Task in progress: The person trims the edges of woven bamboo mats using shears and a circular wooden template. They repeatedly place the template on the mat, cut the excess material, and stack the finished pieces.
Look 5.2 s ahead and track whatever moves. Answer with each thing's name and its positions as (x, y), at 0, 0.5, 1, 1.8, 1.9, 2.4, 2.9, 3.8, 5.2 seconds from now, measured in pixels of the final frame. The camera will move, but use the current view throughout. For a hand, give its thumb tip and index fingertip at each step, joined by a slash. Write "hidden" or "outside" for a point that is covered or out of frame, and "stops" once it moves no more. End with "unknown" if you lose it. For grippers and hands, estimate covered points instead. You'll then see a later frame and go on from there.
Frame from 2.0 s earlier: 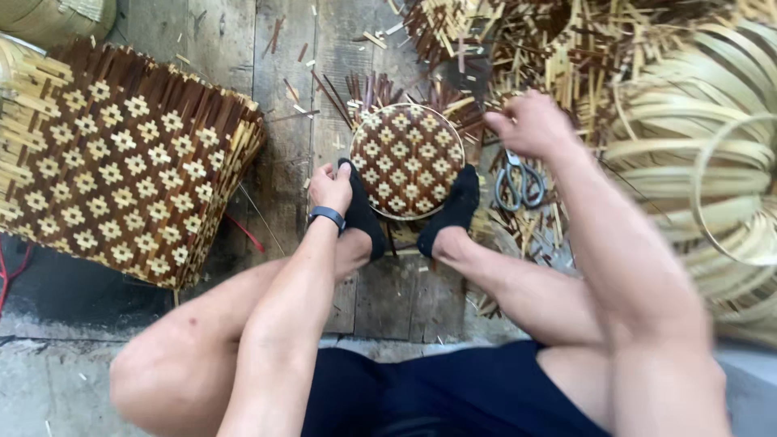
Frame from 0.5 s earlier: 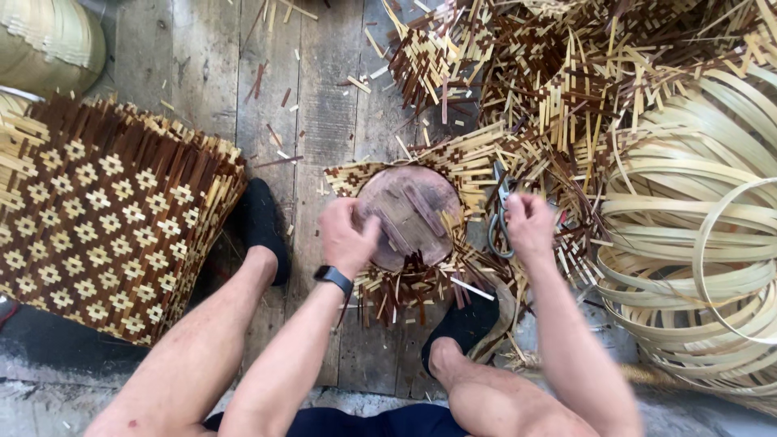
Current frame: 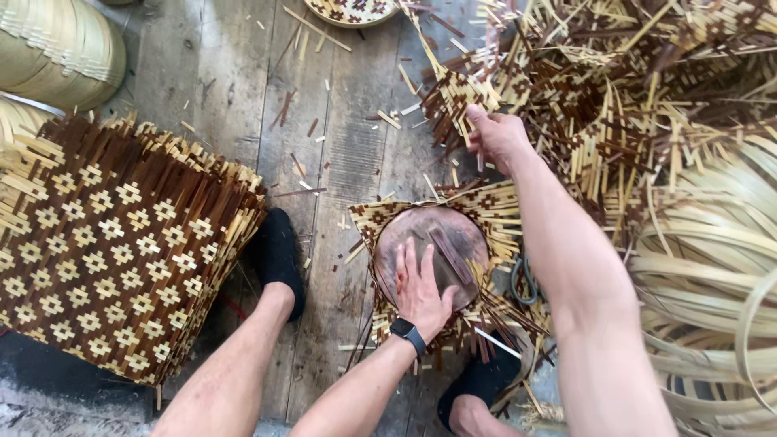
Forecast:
metal shears with grey handles: (523, 277) (523, 277) (531, 254) (549, 299) (548, 315) (525, 280) (527, 260) (526, 251) (510, 245)
round wooden template: (432, 257) (422, 241) (420, 241) (441, 253) (444, 254) (450, 256) (451, 261) (445, 263) (441, 267)
patterned woven mat with bamboo rim: (447, 204) (441, 192) (441, 186) (467, 197) (470, 198) (466, 198) (456, 197) (446, 197) (436, 201)
left hand: (452, 287)/(425, 243) (435, 252)/(396, 217) (442, 269)/(408, 212) (456, 282)/(443, 223) (457, 284)/(449, 225) (458, 287)/(459, 226) (450, 288)/(465, 232) (443, 277)/(475, 256) (461, 298)/(454, 243)
right hand: (472, 109)/(479, 119) (703, 170)/(710, 163) (530, 293)/(554, 277) (532, 319)/(547, 313) (530, 316)/(547, 314) (522, 293)/(543, 303) (537, 272)/(553, 270) (547, 260)/(560, 263) (521, 259)/(547, 265)

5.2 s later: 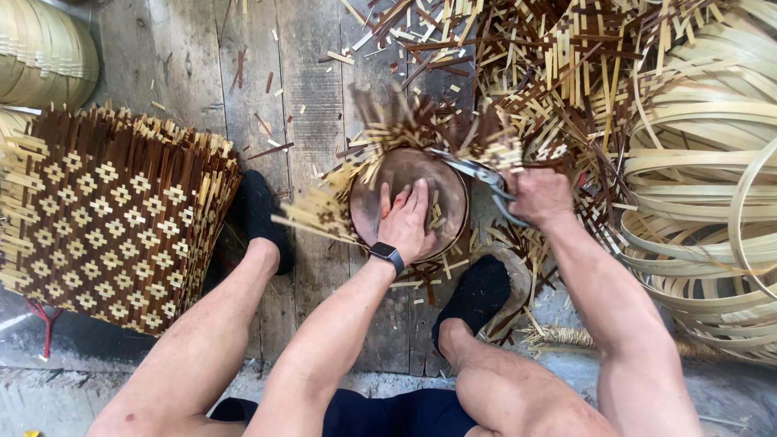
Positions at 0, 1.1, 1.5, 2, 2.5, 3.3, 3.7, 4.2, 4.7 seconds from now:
metal shears with grey handles: (488, 177) (493, 173) (502, 177) (491, 178) (490, 178) (462, 170) (448, 164) (654, 47) (545, 223)
patterned woven mat with bamboo rim: (403, 141) (392, 139) (412, 136) (422, 141) (419, 147) (398, 154) (388, 157) (389, 155) (401, 151)
tangled woven bamboo offcut: hidden hidden hidden hidden hidden (486, 183) (471, 196) (507, 101) (470, 67)
left hand: (432, 233)/(417, 178) (411, 232)/(441, 205) (418, 227)/(405, 194) (436, 197)/(375, 177) (443, 214)/(391, 172) (431, 238)/(411, 176) (422, 244)/(417, 186) (416, 237)/(424, 194) (418, 236)/(428, 191)
right hand: (500, 190)/(528, 192) (503, 185)/(530, 177) (514, 189)/(535, 185) (514, 174)/(525, 183) (514, 180)/(526, 179) (514, 185)/(517, 178) (487, 162)/(492, 156) (615, 64)/(628, 88) (538, 232)/(564, 228)

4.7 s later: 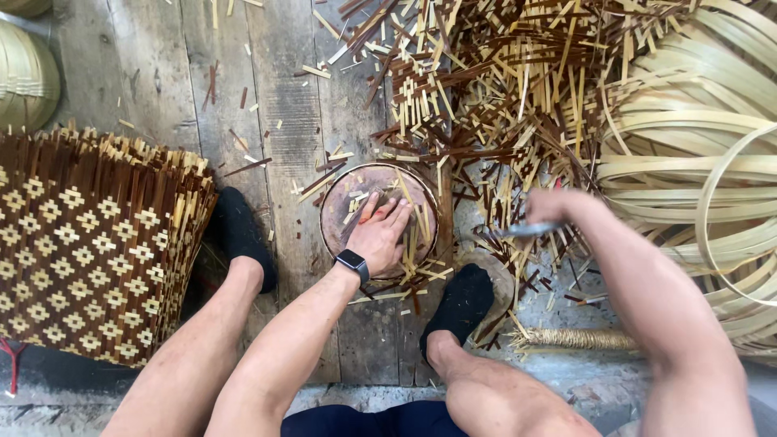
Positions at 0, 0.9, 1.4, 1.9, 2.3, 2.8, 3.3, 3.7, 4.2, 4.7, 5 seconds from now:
metal shears with grey handles: (524, 229) (513, 139) (506, 192) stops
round wooden template: (379, 221) (377, 223) (387, 222) (388, 225) (378, 228) (385, 218) (390, 191) (390, 194) (387, 193) (421, 196) (441, 215)
patterned woven mat with bamboo rim: (379, 164) (374, 168) (427, 186) (429, 189) (373, 173) (374, 161) (378, 136) (379, 137) (375, 135) (405, 181) (355, 192)
left hand: (400, 248)/(408, 203) (401, 243)/(406, 210) (405, 175)/(404, 165) (405, 168)/(400, 166) (336, 196)/(330, 193) (332, 233)/(335, 242) (363, 245)/(366, 250) (365, 247)/(371, 252) (343, 224)/(340, 224) (381, 227)/(369, 190) (293, 187)/(304, 176)
right hand: (518, 239)/(542, 234) (488, 164)/(500, 172) (440, 225)/(447, 221) (434, 220)/(440, 224) (444, 232)/(448, 229) (430, 245)/(437, 240) (429, 234)/(436, 233) (431, 235)/(439, 236) (454, 204)/(483, 188) (409, 211)/(403, 199) (481, 223)/(452, 207)

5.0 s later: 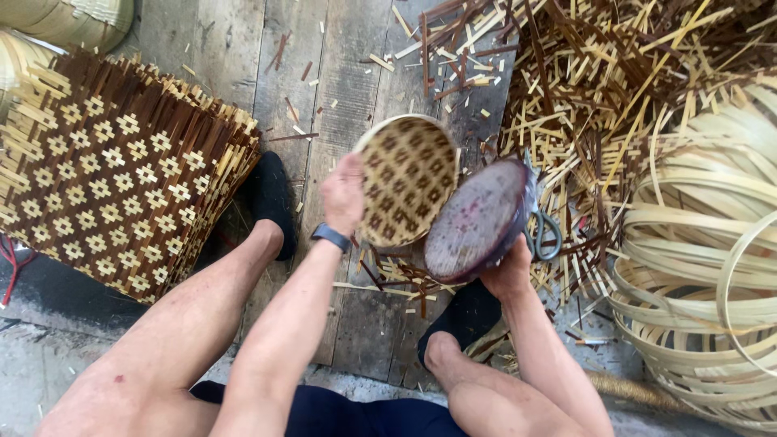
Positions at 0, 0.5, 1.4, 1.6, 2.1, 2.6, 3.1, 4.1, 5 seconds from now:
round wooden template: (478, 221) (512, 237) (413, 206) (409, 205) (416, 198) hidden hidden hidden hidden
patterned woven mat with bamboo rim: (404, 181) (350, 113) hidden hidden hidden hidden hidden hidden hidden
square patterned woven bamboo mat: (121, 176) (121, 176) (121, 176) (113, 173) (102, 168) (394, 167) (431, 190) (439, 196) (439, 196)
thin pale bamboo hoop: (755, 297) (755, 297) hidden hidden hidden hidden hidden (742, 227) (496, 357)
left hand: (351, 163)/(357, 156) (337, 158)/(342, 158) (316, 183)/(310, 166) (217, 201)/(165, 162) (164, 192)/(161, 188) (395, 257)/(402, 248) (359, 194)/(349, 190) (436, 200)/(425, 157) (449, 230)/(427, 293)
right hand: (521, 235)/(490, 215) (550, 251)/(526, 231) (450, 228)/(446, 224) (446, 232)/(441, 229) (485, 222)/(477, 221) (522, 214)/(486, 214) (499, 226)/(499, 218) (762, 358)/(760, 348) (452, 316)/(454, 302)

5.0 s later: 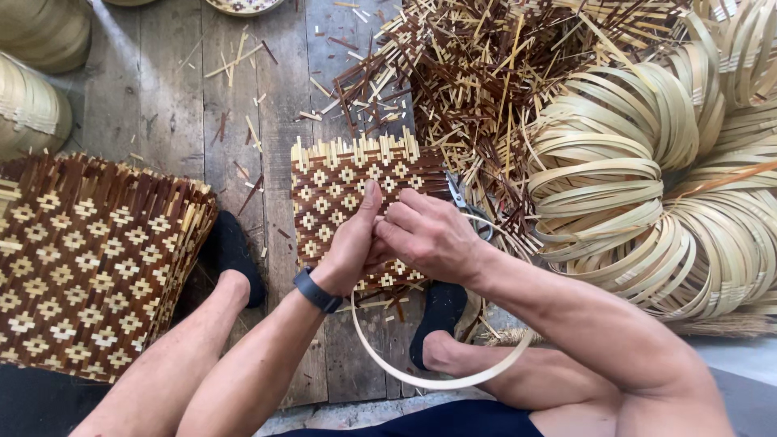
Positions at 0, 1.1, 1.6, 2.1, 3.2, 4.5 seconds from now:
square patterned woven bamboo mat: (364, 206) (364, 206) (364, 206) (364, 206) (364, 206) (357, 182)
thin pale bamboo hoop: (442, 303) (377, 207) (355, 182) (357, 208) (355, 213) (355, 200)
left hand: (365, 184)/(365, 240) (296, 165)/(300, 184) (265, 171)/(283, 177) (302, 210)/(297, 207) (303, 219)/(296, 218) (339, 158)/(336, 161)
right hand: (383, 238)/(380, 223) (451, 151)/(433, 178) (431, 160)/(424, 161) (407, 198)/(406, 182) (405, 196)/(410, 192) (347, 258)/(333, 213)

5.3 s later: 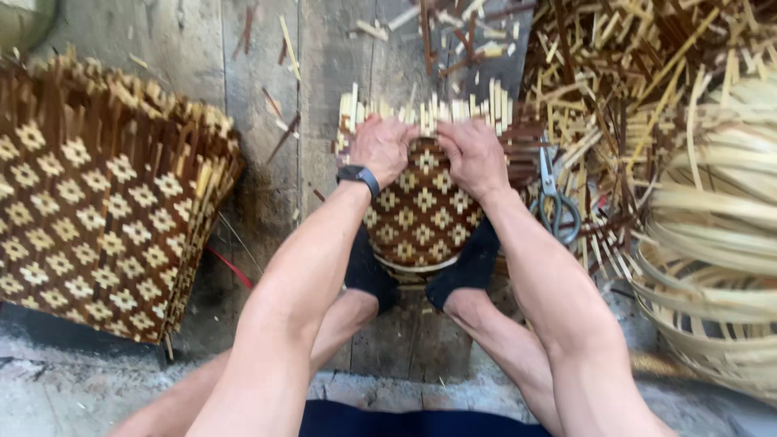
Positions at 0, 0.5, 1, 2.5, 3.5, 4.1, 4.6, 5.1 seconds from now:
square patterned woven bamboo mat: (422, 194) (413, 195) (412, 201) (418, 215) (406, 217) (403, 222) (403, 222) (419, 191)
thin pale bamboo hoop: (421, 200) (412, 199) (413, 203) (425, 212) (413, 216) (404, 225) (404, 225) (419, 194)
left hand: (412, 133)/(410, 134) (407, 131)/(416, 124) (409, 133)/(413, 137) (381, 157)/(371, 136) (348, 185)/(349, 203) (338, 202)/(328, 203) (334, 223)/(329, 221) (329, 178)/(343, 173)
right hand: (440, 143)/(444, 128) (458, 151)/(478, 141) (461, 146)/(458, 170) (387, 141)/(397, 150) (351, 160)/(406, 163) (455, 156)/(463, 154) (567, 314)/(577, 292) (496, 199)/(490, 197)

